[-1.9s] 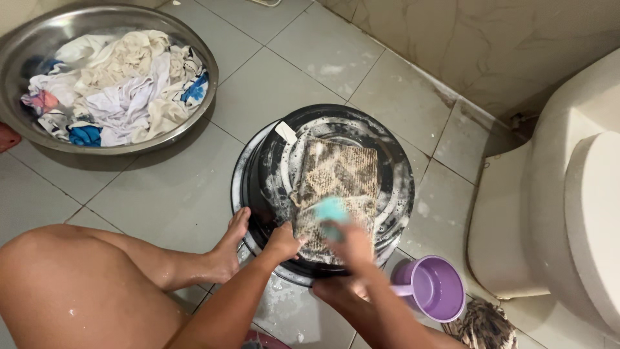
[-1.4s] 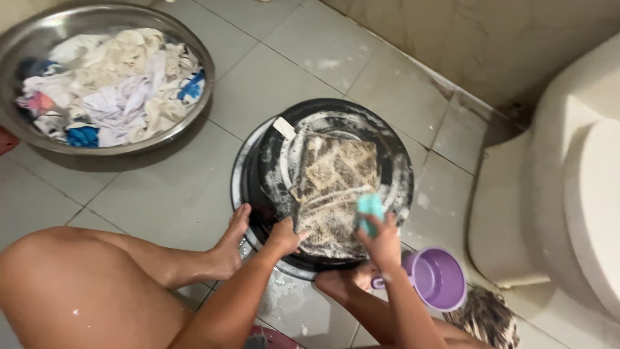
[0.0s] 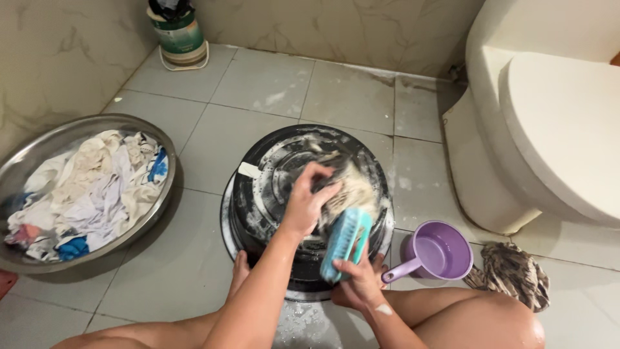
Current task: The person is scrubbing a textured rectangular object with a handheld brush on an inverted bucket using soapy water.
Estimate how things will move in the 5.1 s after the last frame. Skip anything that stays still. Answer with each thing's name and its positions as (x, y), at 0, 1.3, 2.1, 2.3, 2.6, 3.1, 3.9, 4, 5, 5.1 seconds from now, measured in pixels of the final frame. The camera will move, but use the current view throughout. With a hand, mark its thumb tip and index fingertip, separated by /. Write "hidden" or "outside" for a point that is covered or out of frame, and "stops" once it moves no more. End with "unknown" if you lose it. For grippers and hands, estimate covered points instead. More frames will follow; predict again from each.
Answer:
turquoise scrub brush: (347, 244) (314, 247) (342, 229) (328, 239) (306, 251) (306, 246) (353, 193) (306, 220) (283, 222) (319, 194)
brown patterned woven mat: (343, 189) (308, 218) (308, 224) (309, 225) (308, 222) (309, 221) (299, 226) (305, 222) stops
left hand: (340, 183)/(332, 178) (295, 260)/(282, 233) (297, 260)/(283, 233) (296, 262)/(282, 235) (295, 264)/(282, 233) (295, 258)/(283, 231) (307, 272)/(288, 230) (307, 275)/(288, 230) (300, 280)/(288, 231) (297, 280)/(288, 228)
right hand: (335, 264)/(350, 229) (317, 276)/(310, 253) (340, 259)/(341, 242) (334, 271)/(329, 255) (320, 290)/(311, 274) (316, 280)/(307, 264) (352, 222)/(350, 204) (323, 245)/(317, 228) (303, 236)/(295, 223) (322, 221)/(319, 209)

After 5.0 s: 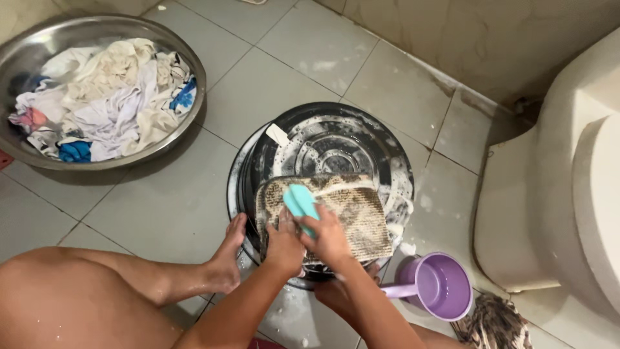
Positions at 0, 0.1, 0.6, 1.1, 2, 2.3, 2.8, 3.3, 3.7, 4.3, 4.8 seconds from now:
turquoise scrub brush: (301, 207) (347, 191) (370, 189) (371, 225) (524, 246) (429, 195) (317, 231) (392, 231) (321, 238) (378, 228) (384, 230)
brown patterned woven mat: (325, 217) (322, 218) (322, 219) (321, 217) (421, 250) (338, 214) (335, 205) (327, 205) stops
left hand: (299, 270)/(303, 217) (297, 269)/(305, 214) (296, 271)/(306, 214) (289, 252)/(308, 214) (372, 243)/(376, 227) (293, 196)/(277, 180) (308, 241)/(275, 225) (301, 234)/(294, 238) (280, 236)/(271, 237) (293, 240)/(269, 231) (294, 240)/(269, 231)
right hand: (316, 228)/(313, 213) (341, 220)/(341, 206) (360, 213)/(364, 197) (361, 249)/(370, 232) (522, 275)/(505, 231) (436, 213)/(423, 196) (314, 253)/(335, 220) (376, 246)/(407, 229) (328, 270)/(322, 236) (369, 249)/(385, 222) (369, 249)/(382, 222)

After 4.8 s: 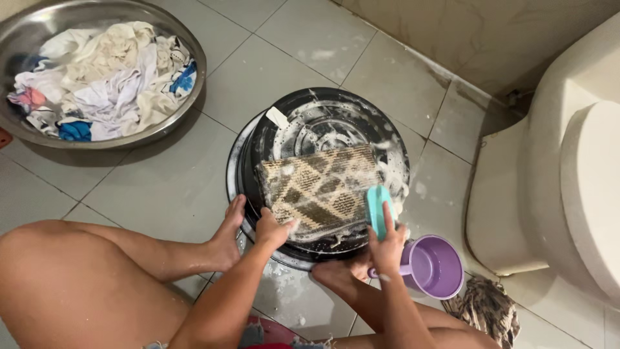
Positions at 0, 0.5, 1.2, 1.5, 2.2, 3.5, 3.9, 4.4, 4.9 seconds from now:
turquoise scrub brush: (380, 210) (390, 207) (393, 195) (335, 200) (384, 185) (364, 150) (371, 152) (384, 193) (393, 211)
left hand: (293, 221)/(267, 213) (296, 220)/(268, 211) (313, 237)/(293, 180) (313, 237)/(291, 184) (311, 235)/(292, 183) (312, 230)/(294, 179) (312, 231)/(294, 180) (310, 232)/(292, 180) (301, 252)/(303, 206)
right hand: (365, 229)/(377, 203) (374, 227)/(392, 202) (375, 208)/(395, 187) (319, 221)/(333, 192) (371, 203)/(379, 191) (351, 168)/(351, 154) (363, 171)/(365, 158) (372, 209)/(379, 195) (372, 230)/(381, 213)

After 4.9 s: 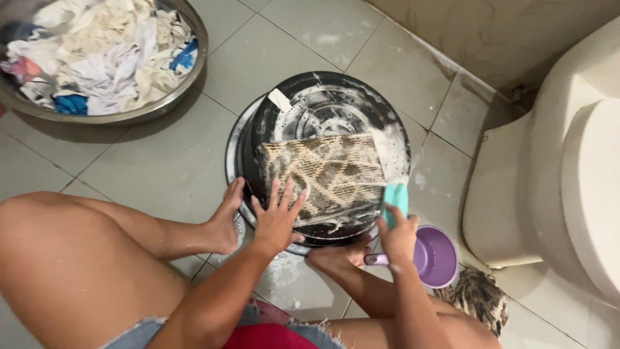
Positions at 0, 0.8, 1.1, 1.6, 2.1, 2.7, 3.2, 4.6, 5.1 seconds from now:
turquoise scrub brush: (395, 203) (364, 205) (326, 219) (403, 211) (404, 215) (388, 193) (389, 190) (383, 225) (350, 200)
brown patterned woven mat: (324, 178) (325, 181) (329, 178) (331, 182) (328, 180) (324, 180) (324, 179) (306, 186) (288, 183)
left hand: (302, 238)/(306, 193) (289, 226)/(301, 194) (296, 215)/(300, 201) (299, 246)/(303, 203) (301, 224)/(303, 202) (306, 214)/(305, 196) (300, 217)/(306, 203) (253, 176)/(260, 183) (241, 192)/(228, 185)
right hand: (373, 220)/(382, 203) (354, 226)/(358, 207) (327, 244)/(323, 222) (386, 218)/(400, 207) (413, 217)/(407, 211) (384, 203)/(388, 194) (391, 196)/(391, 190) (397, 227)/(390, 218) (343, 208)/(348, 204)

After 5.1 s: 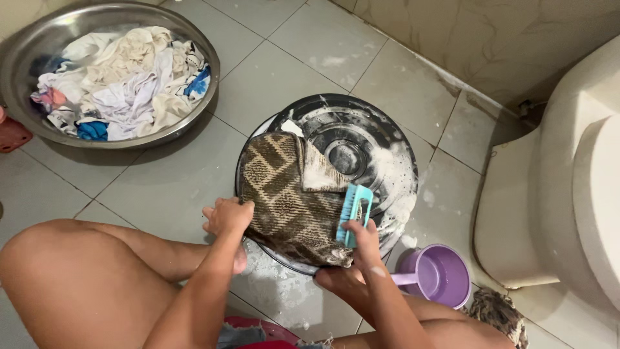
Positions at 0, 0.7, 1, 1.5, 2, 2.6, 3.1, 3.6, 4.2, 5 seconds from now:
turquoise scrub brush: (355, 215) (457, 195) (399, 212) (413, 220) (408, 227) (397, 202) (405, 204) (385, 211) (426, 214) (325, 199)
brown patterned woven mat: (294, 199) (356, 124) (331, 173) (336, 180) (331, 215) (330, 210) (332, 205) (333, 207) stops
left hand: (248, 208)/(236, 202) (300, 133)/(300, 120) (282, 180)/(271, 179) (276, 183)/(276, 184) (284, 215)/(269, 219) (282, 190)/(274, 185) (285, 184)/(276, 177) (297, 214)/(286, 184) (323, 228)/(313, 195) (310, 231)/(310, 197)
right hand: (348, 223)/(353, 219) (447, 216)/(455, 184) (401, 220)/(393, 205) (411, 233)/(404, 214) (404, 239)/(404, 234) (384, 218)/(399, 214) (392, 219)/(405, 214) (372, 219)/(404, 207) (402, 224)/(412, 209) (322, 222)/(323, 208)

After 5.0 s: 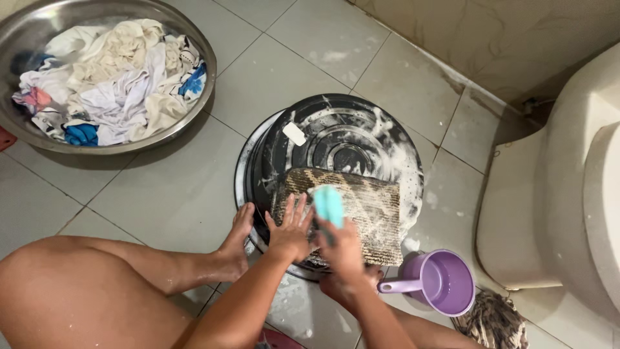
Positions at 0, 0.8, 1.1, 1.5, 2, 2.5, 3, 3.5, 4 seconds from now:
turquoise scrub brush: (328, 209) (376, 213) (386, 200) (324, 188) (305, 191) (308, 192) (314, 200) (341, 232) (400, 245)
left hand: (312, 242)/(312, 206) (324, 239)/(311, 204) (322, 238)/(311, 203) (325, 242)/(311, 208) (324, 240)/(314, 208) (321, 242)/(309, 210) (323, 242)/(310, 207) (320, 241)/(310, 204) (306, 238)/(261, 220)
right hand: (325, 233)/(326, 218) (356, 228)/(360, 217) (369, 215)/(376, 202) (314, 211)/(316, 195) (299, 219)/(298, 201) (301, 218)/(302, 200) (307, 230)/(307, 211) (327, 260)/(331, 240) (390, 255)/(431, 245)

